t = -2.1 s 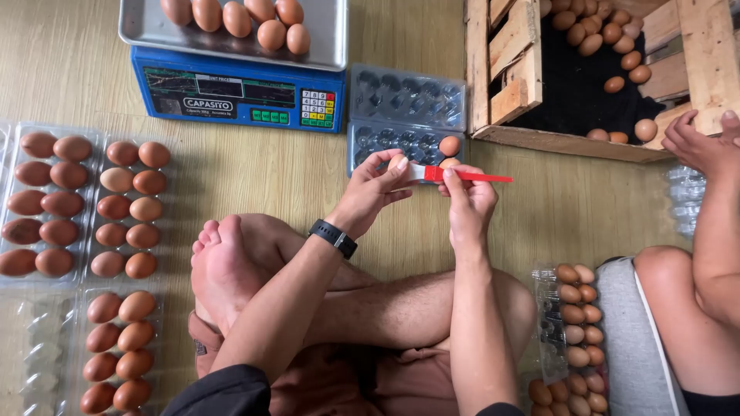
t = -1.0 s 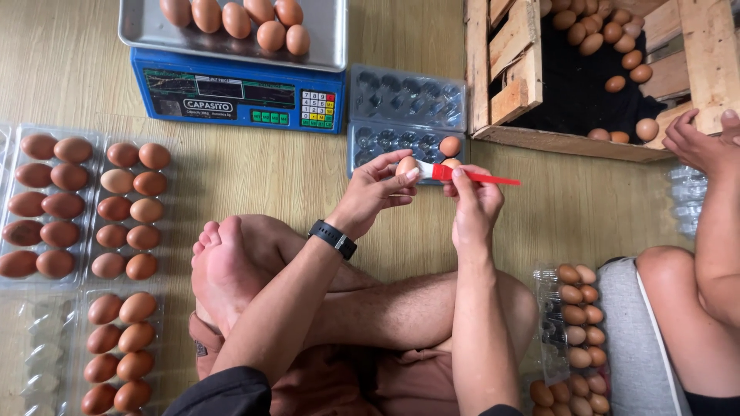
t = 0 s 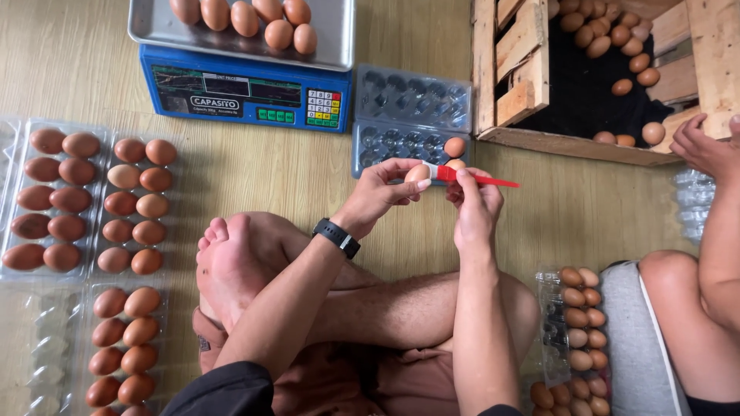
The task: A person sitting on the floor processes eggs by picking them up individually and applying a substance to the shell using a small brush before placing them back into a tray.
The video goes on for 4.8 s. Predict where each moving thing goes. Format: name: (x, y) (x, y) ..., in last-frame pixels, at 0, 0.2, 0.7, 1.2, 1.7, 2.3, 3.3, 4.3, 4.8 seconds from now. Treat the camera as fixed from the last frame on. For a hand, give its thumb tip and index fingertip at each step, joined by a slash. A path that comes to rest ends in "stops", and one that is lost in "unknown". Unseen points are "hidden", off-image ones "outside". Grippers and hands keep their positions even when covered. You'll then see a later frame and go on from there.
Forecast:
light brown egg: (417, 176) (416, 176) (408, 170) (397, 167) (401, 166) (403, 166) (407, 168) stops
left hand: (429, 184)/(422, 163) (426, 186)/(418, 166) (421, 177)/(409, 160) (412, 166)/(398, 162) (416, 164)/(401, 161) (419, 164)/(403, 161) (424, 170)/(407, 162) stops

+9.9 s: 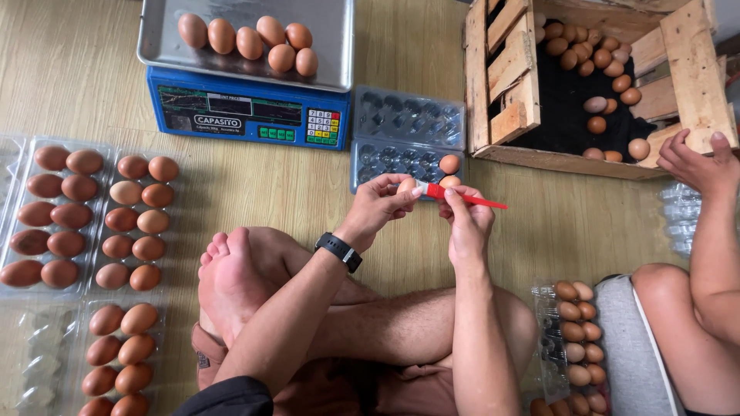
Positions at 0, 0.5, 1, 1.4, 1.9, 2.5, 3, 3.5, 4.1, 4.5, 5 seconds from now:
left hand: (421, 193)/(413, 182) (422, 191)/(412, 180) (425, 197)/(414, 184) (412, 185)/(404, 173) (408, 181)/(407, 177) (412, 183)/(410, 177) (416, 184)/(416, 179) (410, 186)/(406, 174) (416, 187)/(411, 180) (419, 190)/(414, 179) (413, 186)/(409, 179)

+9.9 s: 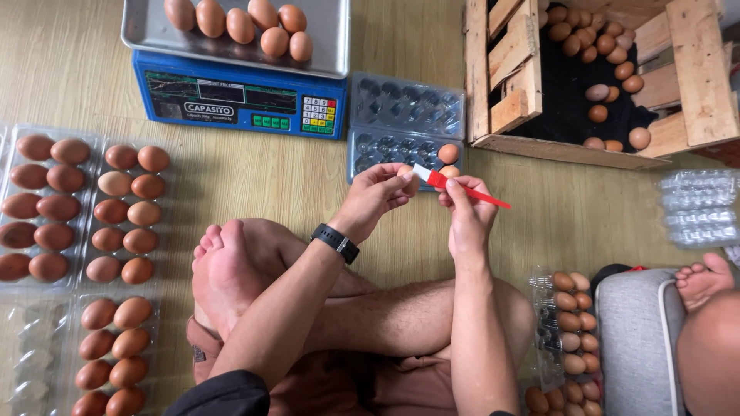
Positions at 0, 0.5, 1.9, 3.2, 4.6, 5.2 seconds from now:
small red brush with white bristles: (460, 188) (457, 189) (460, 190) (459, 195) (500, 194) (519, 193)
light brown egg: (407, 177) (405, 179) (405, 174) (407, 189) (416, 189) (426, 171)
left hand: (411, 175)/(408, 170) (412, 181)/(406, 169) (405, 170)/(402, 158) (409, 184)/(406, 168) (405, 189)/(395, 175) (425, 182)/(420, 163)
right hand: (448, 180)/(453, 179) (444, 181)/(449, 181) (447, 181)/(454, 182) (447, 187)/(453, 186) (489, 189)/(489, 188) (512, 180)/(511, 182)

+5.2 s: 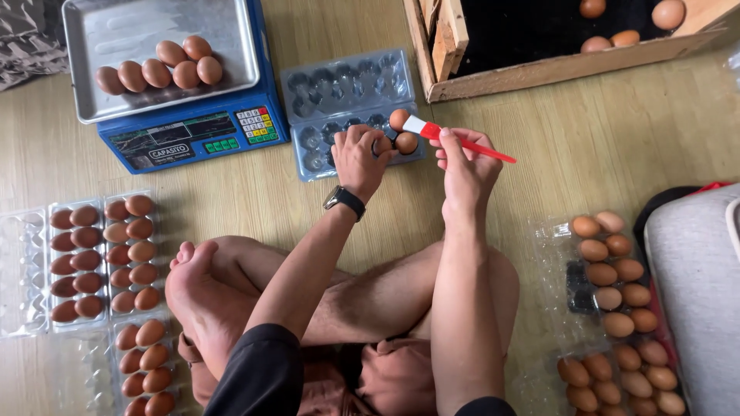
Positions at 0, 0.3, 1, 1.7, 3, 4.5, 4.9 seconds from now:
small red brush with white bristles: (459, 141) (465, 136) (428, 135) (428, 144) (403, 145) hidden hidden
brown egg: (209, 70) (209, 70) (262, 112) (320, 158) (334, 156) (332, 163) (325, 162)
left hand: (392, 156)/(380, 138) (396, 157)/(373, 125) (213, 68)/(215, 66) (319, 155)/(319, 147) (338, 153)/(346, 142) (332, 163)/(347, 148) (324, 160)/(341, 144)
right hand: (443, 129)/(448, 132) (457, 121)/(454, 120) (414, 123)/(413, 125) (413, 134)/(416, 136) (391, 136)/(395, 138) outside outside

